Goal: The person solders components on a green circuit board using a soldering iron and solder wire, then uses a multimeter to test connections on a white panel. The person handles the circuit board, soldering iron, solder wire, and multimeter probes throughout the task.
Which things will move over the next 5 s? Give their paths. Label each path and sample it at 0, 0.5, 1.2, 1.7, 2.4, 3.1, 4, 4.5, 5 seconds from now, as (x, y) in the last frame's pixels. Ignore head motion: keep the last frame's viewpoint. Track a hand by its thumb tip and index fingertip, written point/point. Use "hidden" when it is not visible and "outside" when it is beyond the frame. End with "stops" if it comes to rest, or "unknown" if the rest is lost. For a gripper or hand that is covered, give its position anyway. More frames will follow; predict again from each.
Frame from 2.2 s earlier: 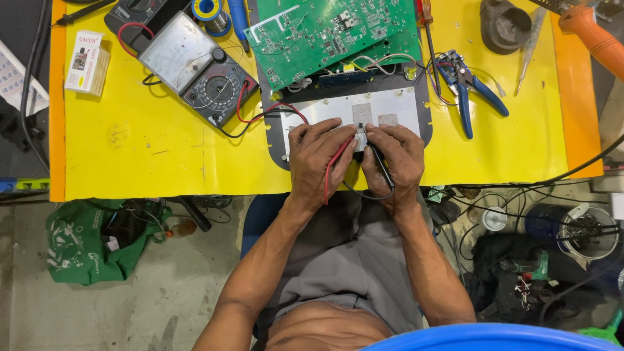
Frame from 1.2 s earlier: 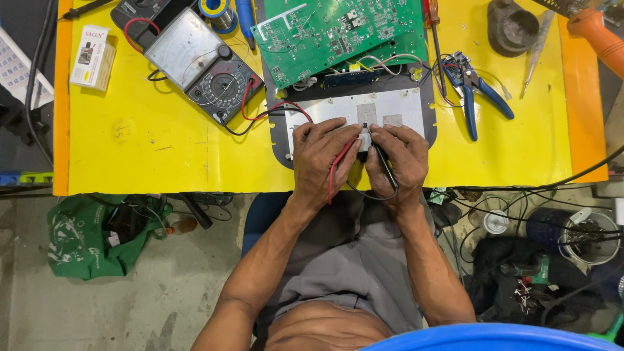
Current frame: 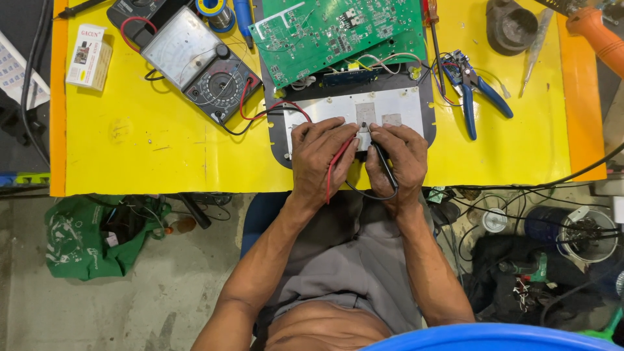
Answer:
red multimeter probe: (341, 151) (341, 152) (340, 147) (339, 149) (341, 144) (339, 145) (338, 146) (332, 142) (328, 144)
black multimeter probe: (386, 169) (385, 170) (387, 170) (385, 170) (384, 168) (386, 167) (384, 166) (390, 148) (379, 137)
left hand: (358, 141)/(360, 128) (358, 141)/(360, 130) (355, 138)/(357, 126) (356, 139)/(358, 128) (356, 135)/(359, 125) (354, 136)/(356, 125) (354, 136)/(358, 125) (348, 134)/(351, 121) (345, 136)/(349, 122)
right hand: (369, 147)/(372, 134) (369, 150)/(370, 137) (370, 149)/(372, 137) (367, 149)/(369, 138) (365, 150)/(367, 137) (368, 147)/(369, 134) (366, 147)/(368, 134) (378, 140)/(373, 129) (365, 126)/(365, 124)

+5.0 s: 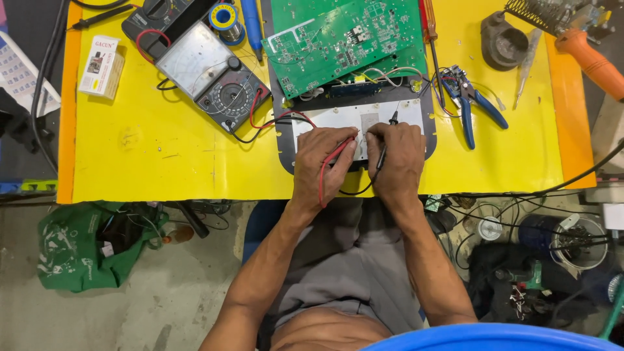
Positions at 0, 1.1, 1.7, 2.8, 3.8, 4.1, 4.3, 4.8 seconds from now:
red multimeter probe: (338, 150) (330, 126) (321, 115) (323, 109) stops
black multimeter probe: (385, 144) (389, 130) (385, 135) (378, 142) (379, 138) (385, 139) (383, 140) (379, 144)
left hand: (354, 142)/(358, 130) (358, 122)/(359, 120) stops
right hand: (372, 133)/(372, 132) (370, 121)/(365, 126) (364, 122)/(363, 119) stops

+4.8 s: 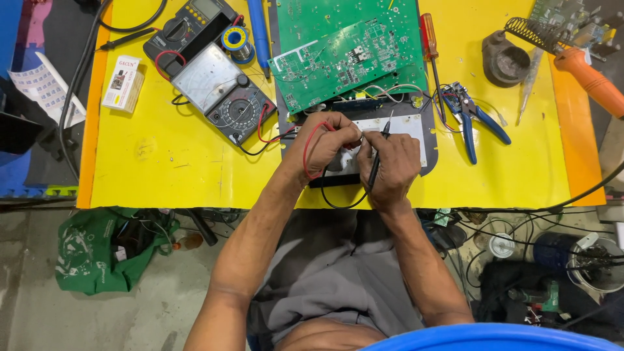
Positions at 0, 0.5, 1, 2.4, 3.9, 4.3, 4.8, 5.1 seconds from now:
red multimeter probe: (329, 126) (327, 126) (331, 127) (344, 138) (342, 160) (327, 160) (328, 165) (328, 165)
black multimeter probe: (377, 158) (375, 157) (378, 156) (401, 163) (392, 157) (372, 153) (376, 157) (373, 158)
small black transistor: (363, 136) (361, 136) (361, 137) (379, 144) (372, 148) (366, 150) (358, 152) (356, 152)
left hand: (359, 134)/(357, 135) (359, 135)/(356, 138) (359, 135)/(357, 141) (377, 139)/(374, 144) (353, 157)/(356, 138) (337, 157)/(337, 140) (341, 161)/(341, 147) (341, 160)/(341, 146)
right hand: (366, 135)/(365, 133) (366, 139)/(362, 136) (367, 140)/(363, 137) (381, 149)/(384, 145) (377, 148)/(378, 143) (360, 146)/(362, 144) (363, 150)/(362, 146) (361, 153)/(361, 150)

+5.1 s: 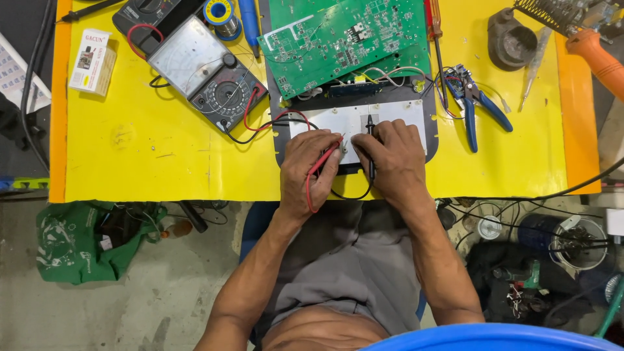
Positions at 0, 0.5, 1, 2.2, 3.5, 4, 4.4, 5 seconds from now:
red multimeter probe: (325, 157) (344, 149) (349, 149) (350, 147) (349, 147) (349, 146) stops
black multimeter probe: (371, 148) (388, 137) (403, 155) (397, 159) stops
small black transistor: (353, 141) (363, 129) (367, 128) stops
left hand: (338, 152)/(339, 137) (358, 144)/(359, 127) (362, 145)/(363, 130) (360, 140)/(367, 127) stops
right hand: (359, 143)/(358, 139) (373, 128)/(373, 125) (393, 143)/(398, 125) (378, 148)/(377, 135) (379, 144)/(377, 130) (382, 148)/(381, 134) stops

